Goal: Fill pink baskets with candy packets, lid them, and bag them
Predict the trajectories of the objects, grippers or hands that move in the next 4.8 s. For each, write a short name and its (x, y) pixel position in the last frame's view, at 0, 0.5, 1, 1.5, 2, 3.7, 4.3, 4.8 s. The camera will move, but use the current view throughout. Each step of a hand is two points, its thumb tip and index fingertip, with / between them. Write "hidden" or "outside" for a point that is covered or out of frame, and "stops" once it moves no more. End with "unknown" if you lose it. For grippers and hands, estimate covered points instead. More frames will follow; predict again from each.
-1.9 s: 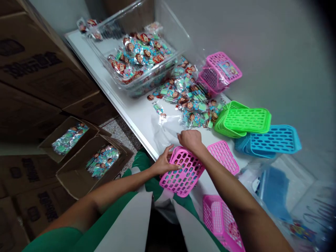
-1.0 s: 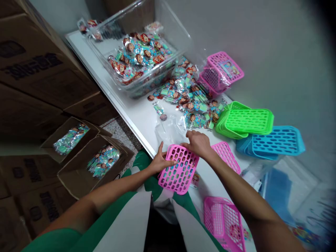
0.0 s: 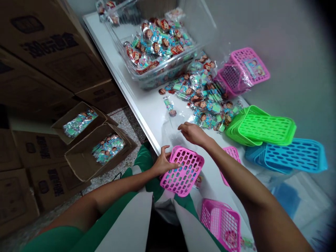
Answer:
pink lidded basket: (182, 171) (181, 168) (181, 168) (182, 167) (181, 166) (186, 161) (190, 162) (188, 162)
clear plastic bag: (175, 132) (175, 128) (178, 127) (188, 125) (195, 130) (205, 126) (206, 130) (201, 132)
left hand: (180, 167)/(169, 146) (179, 165)/(174, 145) (181, 162)/(176, 142) (181, 161)/(177, 142) (180, 161)/(177, 141) (185, 146)/(186, 135) (189, 149)/(189, 138) (187, 149)/(188, 143)
right hand: (182, 131)/(178, 130) (183, 138)/(181, 137) (184, 146)/(184, 146) (194, 147)/(192, 149) (193, 153)/(192, 153) (198, 138)/(194, 138) (199, 135)/(197, 132) (200, 145)/(197, 144)

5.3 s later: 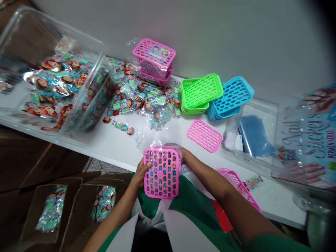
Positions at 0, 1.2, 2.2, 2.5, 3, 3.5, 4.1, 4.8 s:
pink lidded basket: (162, 172) (163, 171) (161, 170) (163, 172) (167, 174) (162, 172) (158, 159) (160, 150)
clear plastic bag: (160, 138) (159, 143) (159, 143) (161, 143) (163, 145) (157, 147) (155, 150) (157, 146)
left hand: (152, 163)/(153, 155) (153, 164)/(154, 158) (154, 165)/(157, 161) (155, 168)/(158, 162) (156, 174)/(161, 166) (155, 170)/(159, 164) (152, 156)/(155, 154) unknown
right hand: (165, 145)/(167, 148) (182, 155)/(177, 152) unknown

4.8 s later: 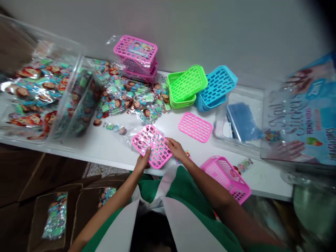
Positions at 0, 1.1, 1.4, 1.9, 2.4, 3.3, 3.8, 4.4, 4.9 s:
pink lidded basket: (153, 146) (152, 148) (151, 149) (152, 148) (152, 145) (144, 142) (145, 142) (144, 140) (144, 139)
clear plastic bag: (149, 143) (148, 145) (147, 145) (148, 145) (150, 140) (144, 136) (143, 138) (142, 136) (141, 135)
cartoon label card: (187, 155) (161, 151) (159, 148) (155, 146) (153, 146) (139, 144) (145, 144) (147, 140) (143, 140)
right hand: (169, 141)/(167, 138) (161, 154)/(165, 148) (160, 150)/(162, 145) (169, 146)/(171, 142) (167, 146)/(167, 149) (162, 140)/(159, 140) (160, 143)/(157, 138) (155, 151)/(156, 142) (154, 151)/(155, 142)

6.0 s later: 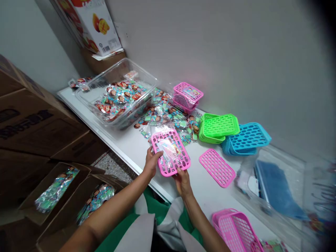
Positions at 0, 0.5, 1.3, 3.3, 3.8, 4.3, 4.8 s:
pink lidded basket: (170, 151) (171, 150) (174, 166) hidden (176, 165) stops
clear plastic bag: (169, 146) (169, 146) (172, 165) hidden (174, 164) stops
cartoon label card: (170, 149) (172, 150) (178, 167) hidden (182, 163) stops
left hand: (163, 152)/(155, 145) (168, 156)/(161, 148) (159, 153)/(154, 153) (159, 148)/(153, 144) (178, 175)/(184, 163) (183, 176)/(189, 164) (186, 184)/(192, 170)
right hand: (178, 168)/(180, 158) (179, 167)/(179, 157) (191, 173)/(190, 168) unknown

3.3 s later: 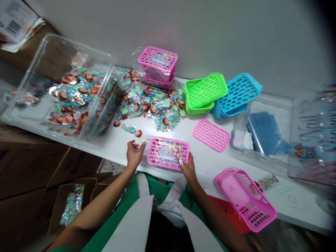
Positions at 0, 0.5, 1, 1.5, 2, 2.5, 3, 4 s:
pink lidded basket: hidden (169, 154) (171, 153) (170, 154) (170, 153) (171, 150) (166, 148) (166, 149)
left hand: (146, 144)/(139, 141) (174, 162)/(177, 149) (180, 162)/(182, 148) (185, 168)/(187, 152) (186, 168)/(190, 154) (191, 174)/(187, 169) (190, 172)/(185, 167) (190, 172)/(192, 165)

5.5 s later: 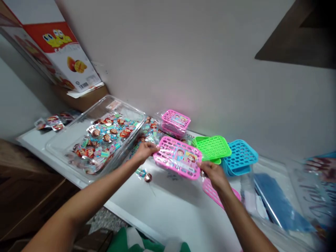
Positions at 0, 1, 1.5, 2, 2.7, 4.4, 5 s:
pink lidded basket: (178, 157) (180, 110) stops
clear plastic bag: (178, 157) (179, 111) stops
cartoon label card: (185, 158) (186, 109) stops
bunch of cartoon candy packets: (150, 133) (150, 133) (150, 133) (169, 145) (157, 158) hidden (147, 155)
left hand: (162, 148)/(157, 150) (160, 99)/(156, 102) (171, 121)/(171, 122) (159, 140)/(156, 135) (137, 179)/(141, 176) (72, 169)/(76, 165) (77, 127)/(71, 125)
right hand: (198, 163)/(199, 166) (198, 112)/(196, 118) (193, 124)/(188, 125) (173, 146)/(177, 142) (162, 160)/(163, 157) unknown

